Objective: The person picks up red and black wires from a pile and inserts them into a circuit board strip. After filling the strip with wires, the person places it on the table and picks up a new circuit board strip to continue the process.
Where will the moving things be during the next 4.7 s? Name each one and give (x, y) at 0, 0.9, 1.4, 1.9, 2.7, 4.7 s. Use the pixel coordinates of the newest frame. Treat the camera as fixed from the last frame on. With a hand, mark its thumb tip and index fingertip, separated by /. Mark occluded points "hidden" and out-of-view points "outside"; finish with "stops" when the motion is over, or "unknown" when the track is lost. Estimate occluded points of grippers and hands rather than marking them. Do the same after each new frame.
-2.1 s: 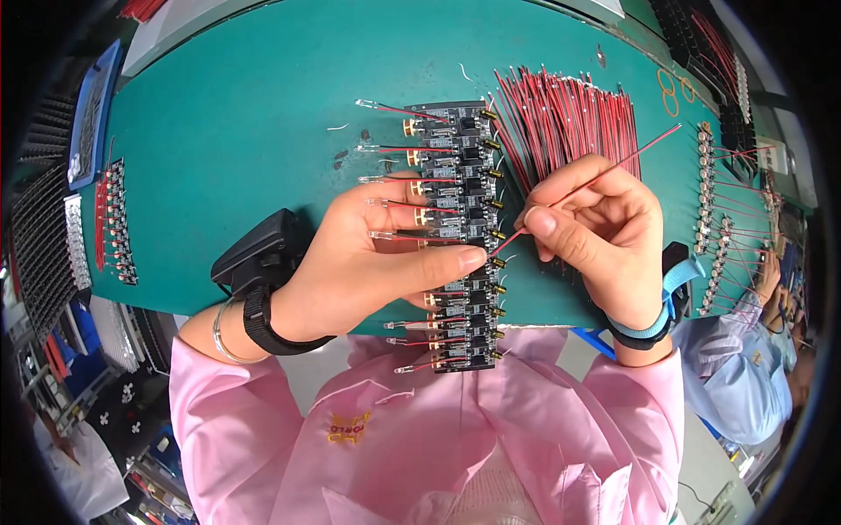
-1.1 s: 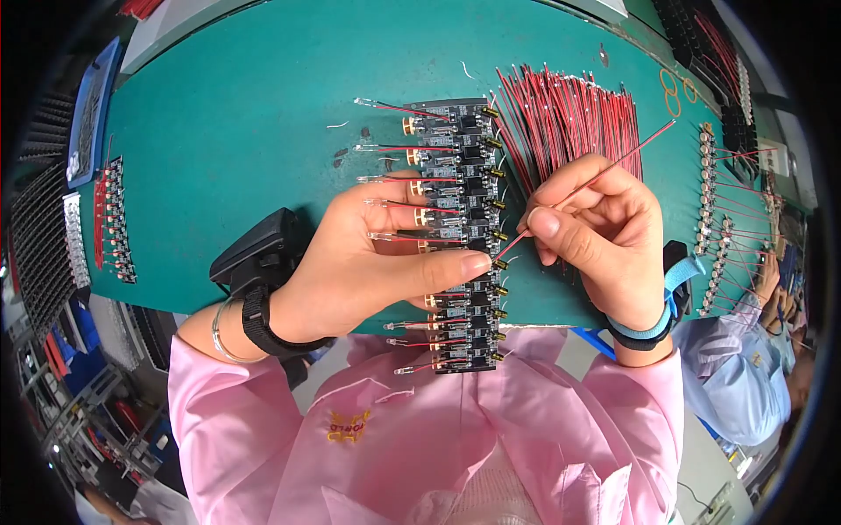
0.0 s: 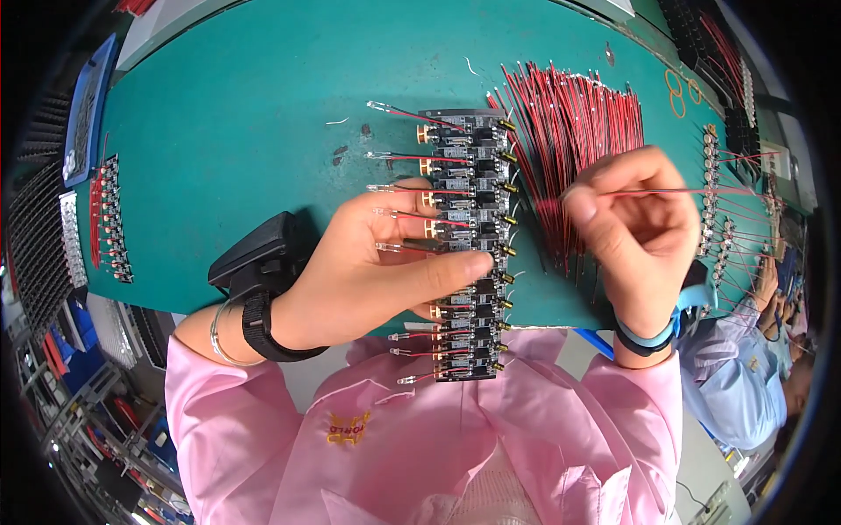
circuit board strip: (470, 244) (482, 256) (484, 259) (485, 261) (485, 262) (452, 224)
red and black wire: (644, 192) (645, 204) (648, 239) (648, 247) (652, 223) (601, 72)
left hand: (483, 267)/(482, 221) (479, 286)/(488, 243) (479, 287)/(484, 234) (480, 292)/(484, 240) (480, 293)/(485, 235) (454, 228)/(454, 186)
right hand: (571, 209)/(595, 190) (559, 186)/(592, 185) (555, 195)/(586, 193) (549, 196)/(578, 191) (546, 192)/(575, 179) (556, 194)/(556, 160)

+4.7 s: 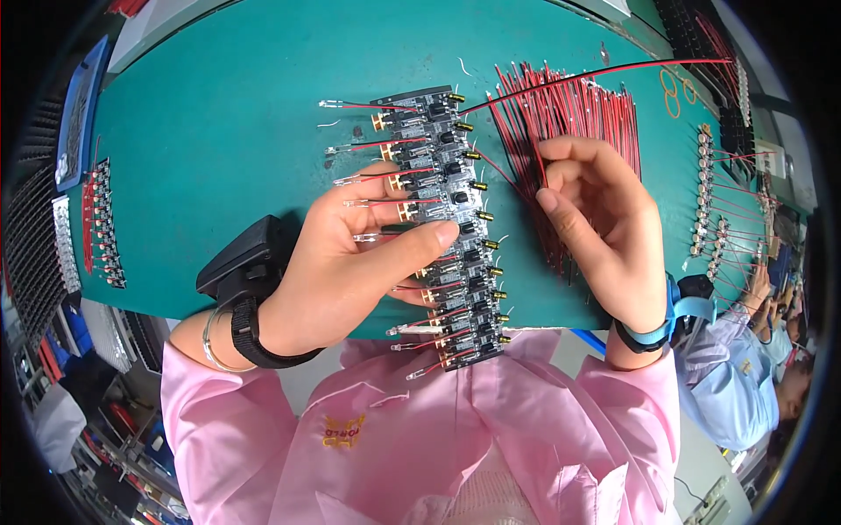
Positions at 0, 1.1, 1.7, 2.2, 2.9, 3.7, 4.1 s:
circuit board strip: (447, 226) (454, 234) (460, 238) (460, 236) (463, 245) stops
red and black wire: (598, 72) (608, 97) (619, 114) (620, 109) (631, 141) (640, 152) (641, 154)
red and black wire: hidden hidden (603, 201) (592, 202) (618, 178) (620, 195) (624, 202)
left hand: (449, 230)/(448, 187) (457, 238)/(455, 202) (465, 248)/(466, 216) (463, 244)/(463, 211) (467, 260)/(469, 217) (468, 268)/(475, 222) (469, 268)/(476, 222)
right hand: (551, 194)/(552, 160) (610, 224)/(560, 201) (539, 214)/(528, 198) (530, 224)/(527, 206) (570, 188)/(576, 167) (551, 197)/(553, 167) (546, 195)/(554, 168)

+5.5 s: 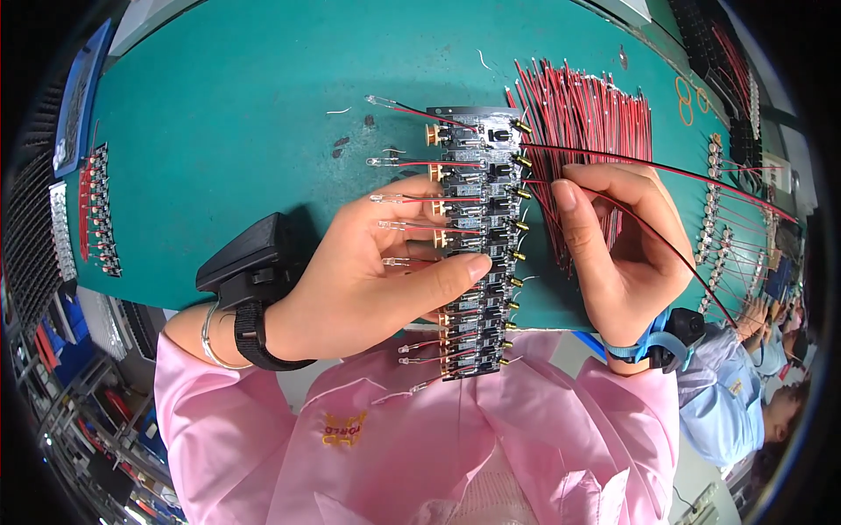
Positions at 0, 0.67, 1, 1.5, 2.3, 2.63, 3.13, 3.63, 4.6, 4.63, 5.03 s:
red and black wire: (662, 167) (660, 170) (660, 188) (658, 191) (657, 189) (657, 189) (653, 195) (652, 197) (658, 188) (657, 188) (653, 181)
red and black wire: (647, 226) (642, 251) (643, 256) (639, 259) (632, 268) (626, 271) (623, 281) (616, 284) (623, 284) (623, 283) (635, 277)
right hand: (568, 195)/(578, 177) (565, 205)/(575, 197) (555, 204)/(569, 198) (555, 208)/(569, 204) (553, 210)/(570, 211) (551, 209)/(568, 214) (549, 208)/(568, 214) (541, 204)/(559, 206) (541, 210)/(561, 217) (540, 210)/(560, 216) (539, 211)/(559, 209)

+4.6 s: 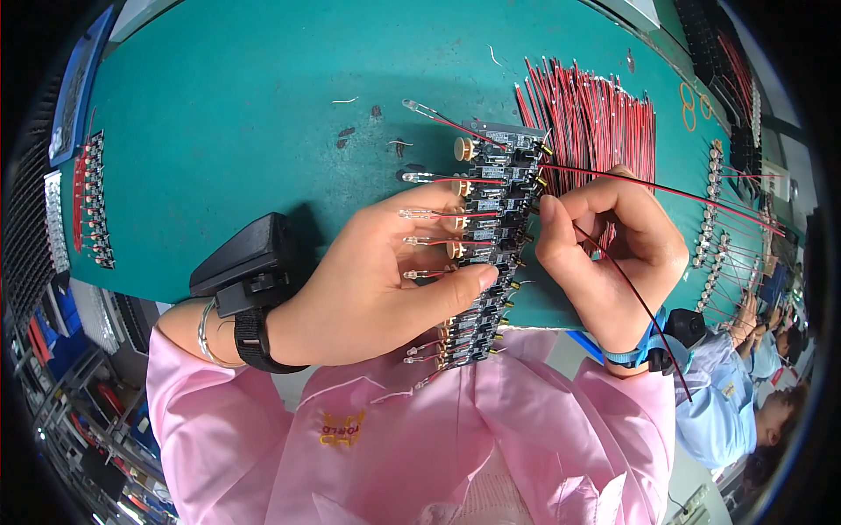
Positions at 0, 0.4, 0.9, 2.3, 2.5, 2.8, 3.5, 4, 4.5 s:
circuit board strip: (490, 252) (489, 253) (491, 251) (464, 219) (464, 216) (466, 217) (465, 216) (468, 218) hidden
red and black wire: (668, 190) (663, 183) (668, 187) (611, 65) (612, 64) (614, 62) (614, 65) (616, 67) hidden
red and black wire: (631, 285) (642, 278) (651, 243) (630, 113) (629, 111) (632, 110) (629, 112) (632, 116) hidden
red and black wire: hidden hidden hidden (624, 268) (620, 268) (597, 275) (634, 184) (619, 217) (626, 177)
left hand: (489, 277)/(498, 212) (484, 280)/(498, 229) (487, 278)/(501, 228) (470, 218)/(472, 185) stops
right hand: (549, 209)/(569, 216) (548, 210)/(569, 209) (548, 203)/(563, 202) (615, 212)/(597, 196) (615, 220)/(595, 198) (607, 245)/(603, 200) (576, 213)/(579, 199) (552, 207)/(555, 197) (591, 214)/(605, 135)

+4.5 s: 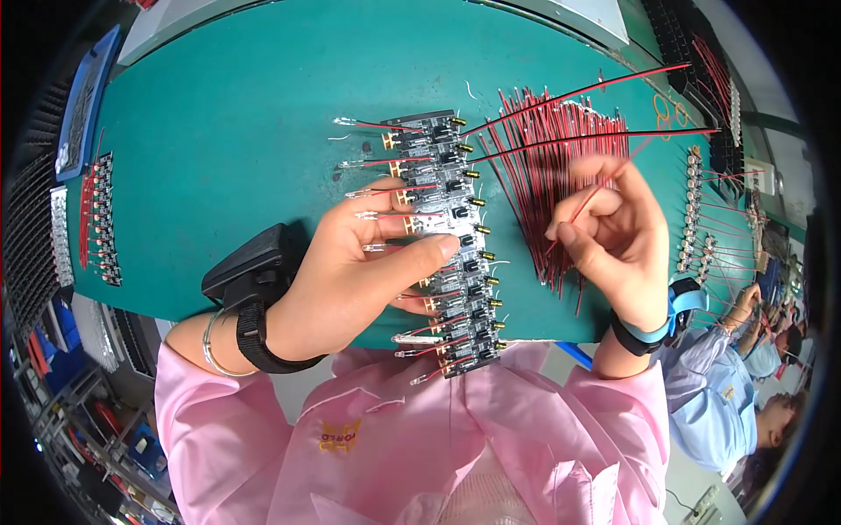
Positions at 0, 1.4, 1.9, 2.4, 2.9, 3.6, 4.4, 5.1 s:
circuit board strip: hidden (446, 241) (448, 244) (457, 252) (461, 258) stops
red and black wire: hidden (580, 96) (586, 103) (603, 123) (618, 141) (624, 148) (631, 157) (630, 158)
red and black wire: hidden (595, 140) (600, 149) (615, 172) (627, 192) (633, 203) (640, 215) (638, 216)
red and black wire: (594, 192) (698, 171) (696, 174) (598, 206) (597, 196) (605, 202) (609, 229) (611, 241)
right hand: (562, 229)/(574, 154) (688, 152)/(669, 141) (644, 148)/(641, 141) (538, 230)/(534, 208) (526, 232)/(529, 215) (524, 231)/(525, 221) (519, 235)/(525, 228) (510, 239)/(524, 231)

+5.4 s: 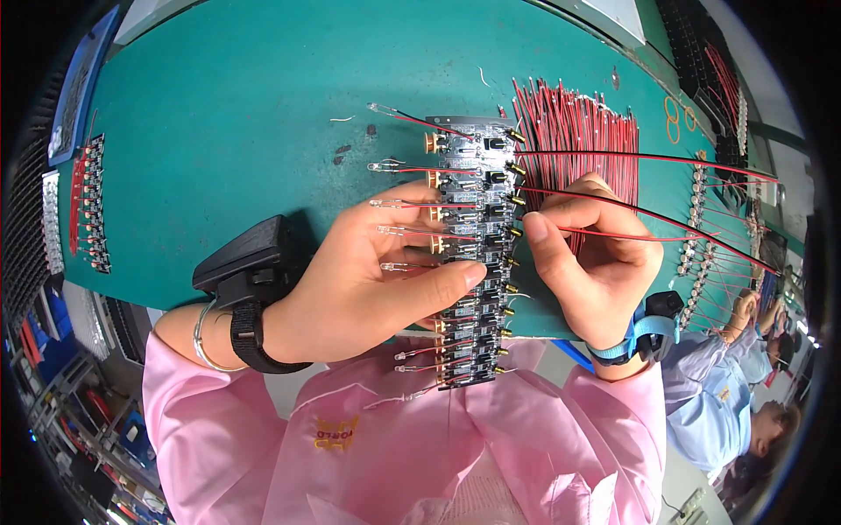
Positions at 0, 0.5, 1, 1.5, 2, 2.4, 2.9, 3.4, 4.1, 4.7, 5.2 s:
red and black wire: (650, 155) (651, 154) (652, 157) (650, 154) (651, 158) (650, 161) (651, 169) (650, 170) (645, 185) stops
red and black wire: (656, 215) (656, 215) (658, 218) (653, 213) (653, 217) (654, 220) (653, 228) (651, 231) (646, 244) stops
red and black wire: (626, 236) (626, 233) (639, 254) (645, 263) (631, 267) (632, 270) (633, 272) (632, 273) (626, 297) stops
right hand: (526, 228)/(538, 226) (526, 230)/(541, 223) (542, 230)/(552, 234) (544, 236)/(552, 236) (529, 234)/(539, 233) (530, 236)/(539, 235) (529, 235)/(539, 237) (530, 236)/(541, 239) (527, 236)/(544, 248) (530, 237)/(547, 248) (528, 238)/(550, 252)

